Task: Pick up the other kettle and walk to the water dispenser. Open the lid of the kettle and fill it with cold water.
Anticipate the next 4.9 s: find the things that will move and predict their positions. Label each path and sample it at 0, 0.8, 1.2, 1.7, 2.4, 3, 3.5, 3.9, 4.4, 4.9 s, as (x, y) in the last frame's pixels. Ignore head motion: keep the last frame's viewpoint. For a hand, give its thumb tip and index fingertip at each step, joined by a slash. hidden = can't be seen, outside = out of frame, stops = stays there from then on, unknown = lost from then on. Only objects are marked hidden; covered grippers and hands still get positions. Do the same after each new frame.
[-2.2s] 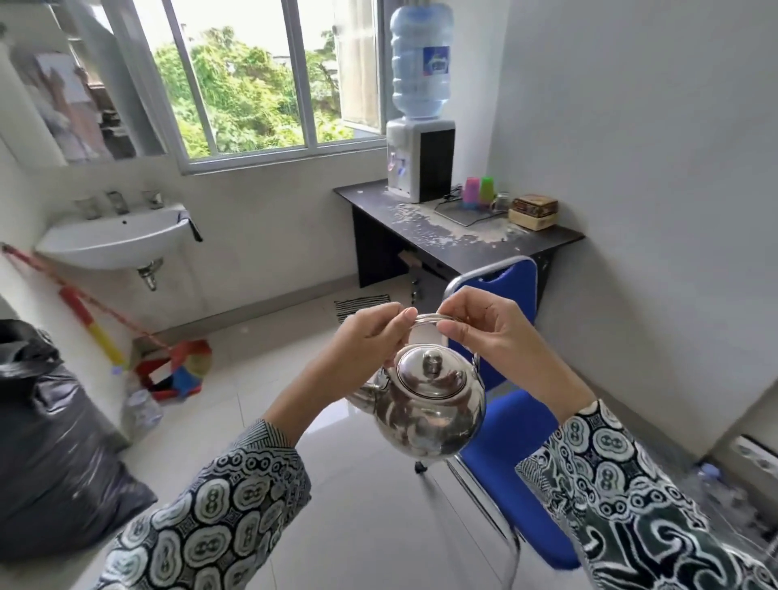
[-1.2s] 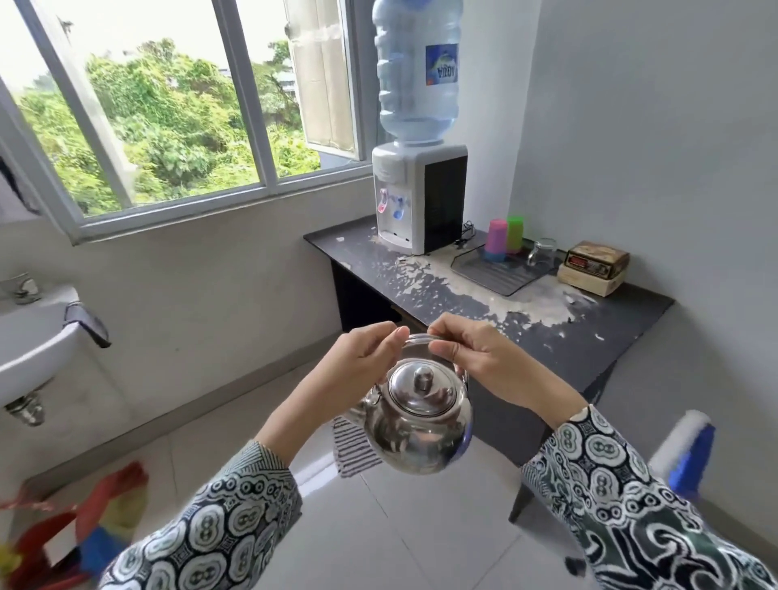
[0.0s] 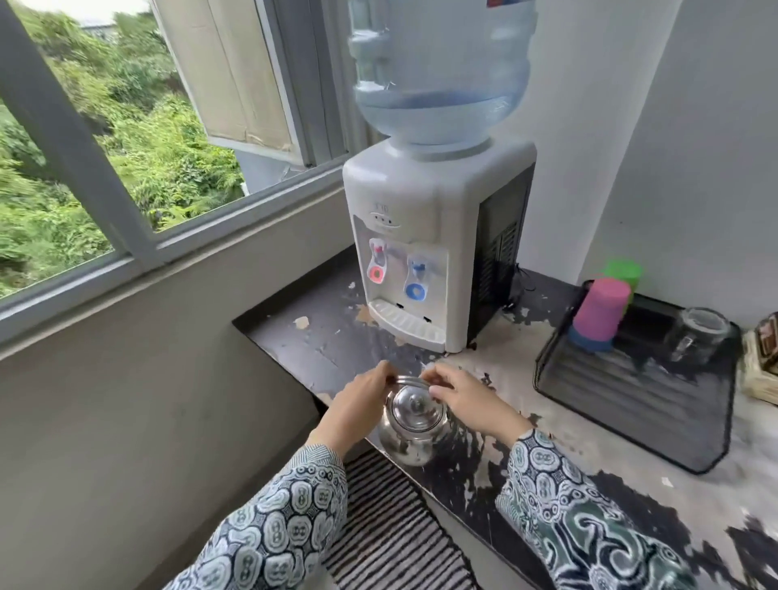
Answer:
stainless steel kettle: (413, 423) (384, 351) (386, 353) (382, 348) (387, 354) (388, 353) (387, 353) (386, 355) (387, 337) (400, 314)
round steel kettle lid: (415, 406) (387, 340) (392, 346) (387, 339) (397, 348) (459, 335) (465, 413) (474, 417) stops
left hand: (390, 381)/(392, 379) (362, 353)/(373, 337) (358, 375)/(374, 348) (388, 361)/(395, 319) (394, 367)/(406, 328) (396, 366)/(401, 324) (389, 366)/(401, 323) (369, 363)/(373, 327) (363, 335)/(377, 320) (382, 314)/(392, 296)
right hand: (428, 388)/(415, 384) (390, 351)/(381, 348) (386, 377)/(380, 377) (380, 339)/(399, 335) (390, 335)/(396, 350) (453, 328)/(454, 331) (453, 407)/(463, 401) (409, 353)/(425, 352) (408, 325)/(421, 328) (419, 296)/(432, 313)

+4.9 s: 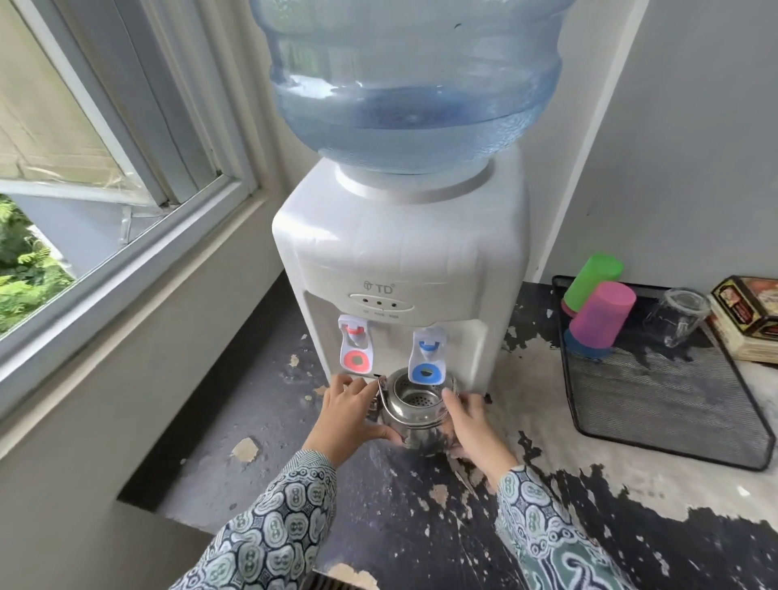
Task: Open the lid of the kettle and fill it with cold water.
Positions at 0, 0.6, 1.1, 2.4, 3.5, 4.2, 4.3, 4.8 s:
left hand: (411, 438)/(383, 379) (402, 422)/(385, 376) (403, 430)/(388, 375) (402, 428)/(385, 374) (421, 442)/(387, 379) (432, 443)/(383, 391) (431, 441)/(381, 399) (432, 445)/(383, 387)
right hand: (444, 386)/(454, 394) (432, 377)/(430, 379) (448, 357)/(440, 395) (441, 406)/(453, 389) (444, 408)/(452, 393) (451, 396)/(459, 382) (456, 378)/(465, 366) (442, 367)/(443, 367)

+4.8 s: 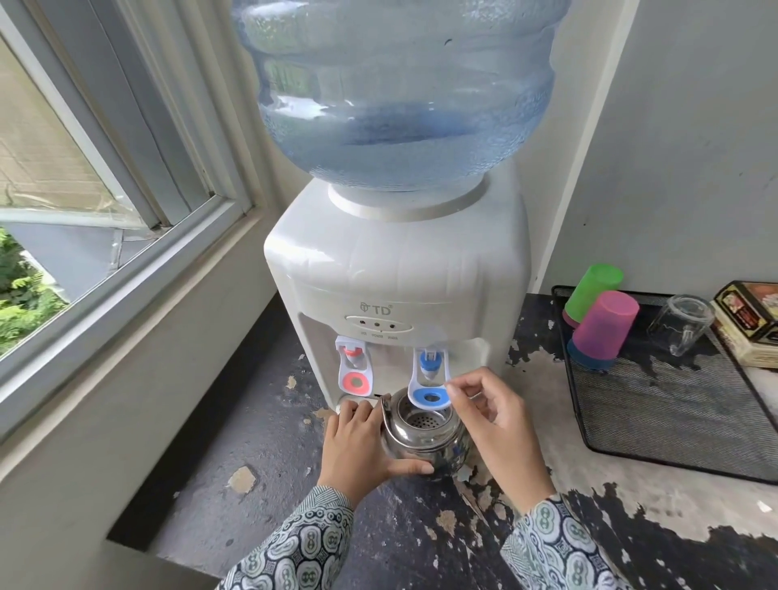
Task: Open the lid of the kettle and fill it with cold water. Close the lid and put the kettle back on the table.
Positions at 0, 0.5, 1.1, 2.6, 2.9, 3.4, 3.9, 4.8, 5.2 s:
stainless steel kettle: (425, 435) (426, 436) (425, 436) (478, 518) (478, 519) (478, 522) (465, 521) stops
round steel kettle lid: (548, 523) (548, 523) (548, 523) (548, 523) (548, 523) (547, 518) (474, 498) (474, 507) (477, 506)
left hand: (437, 472)/(384, 409) (436, 472)/(383, 404) (434, 473)/(385, 394) (482, 575)/(434, 477) (482, 577)/(438, 478) (472, 581)/(441, 456) (470, 581)/(439, 457) (464, 572)/(455, 477) (465, 567)/(454, 472)
right hand: (445, 390)/(446, 390) (443, 389)/(452, 415) (440, 391)/(445, 407) (526, 543)/(530, 523) (583, 566)/(596, 535) (550, 532)/(553, 509) (470, 513)/(483, 498) (467, 509)/(469, 478) (461, 507)/(467, 473)

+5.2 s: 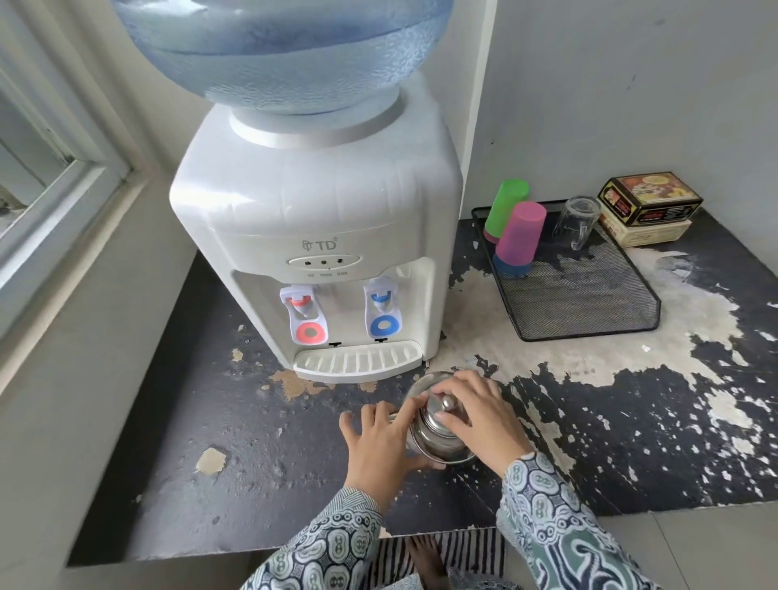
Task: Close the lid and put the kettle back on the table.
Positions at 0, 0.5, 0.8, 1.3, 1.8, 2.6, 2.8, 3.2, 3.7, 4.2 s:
stainless steel kettle: (440, 421) (446, 422) (448, 425) (450, 427) (520, 463) hidden hidden hidden hidden hidden
round steel kettle lid: (446, 409) (448, 409) (452, 415) (453, 418) (536, 447) hidden hidden hidden hidden hidden
left hand: (446, 459)/(421, 388) (445, 433)/(424, 391) (436, 404)/(421, 389) (450, 386)/(437, 424) (522, 385)/(491, 433) unknown
right hand: (433, 414)/(432, 385) (461, 426)/(456, 402) (469, 404)/(464, 388) (454, 387)/(470, 407) (558, 382)/(567, 431) unknown

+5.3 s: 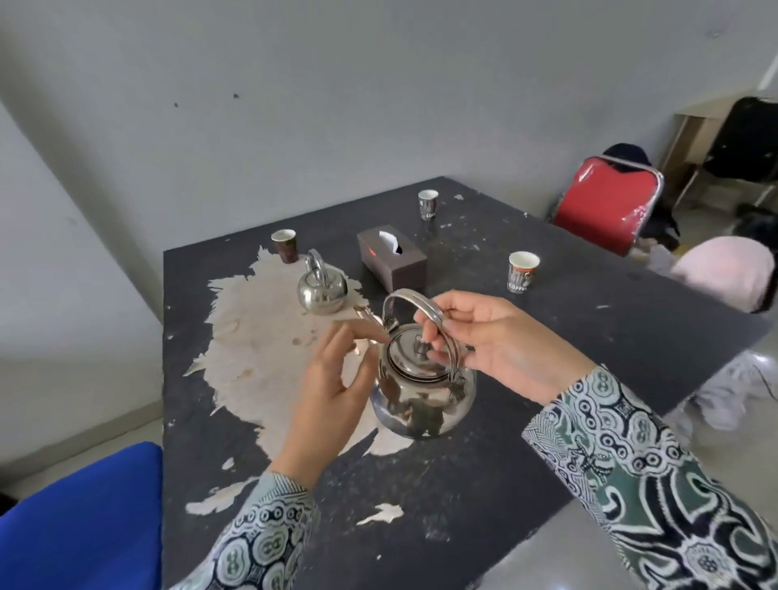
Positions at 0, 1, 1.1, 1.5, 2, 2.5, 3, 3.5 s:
stainless steel kettle: (421, 383) (547, 163) (537, 160) (501, 177) (482, 229) (473, 232) (472, 225) (475, 222)
round steel kettle lid: (421, 353) (537, 146) (526, 145) (492, 167) (477, 224) (471, 228) (470, 221) (472, 217)
left hand: (378, 346)/(390, 338) (542, 195)/(533, 148) (532, 189)/(522, 144) (492, 204)/(482, 172) (492, 274)/(472, 242) (484, 274)/(470, 246) (471, 246)/(466, 226) (473, 241)/(468, 223)
right hand: (435, 330)/(414, 325) (543, 128)/(535, 116) (536, 126)/(522, 117) (502, 147)/(487, 149) (480, 209)/(474, 210) (485, 232)/(471, 225) (483, 228)/(470, 219) (486, 226)/(474, 217)

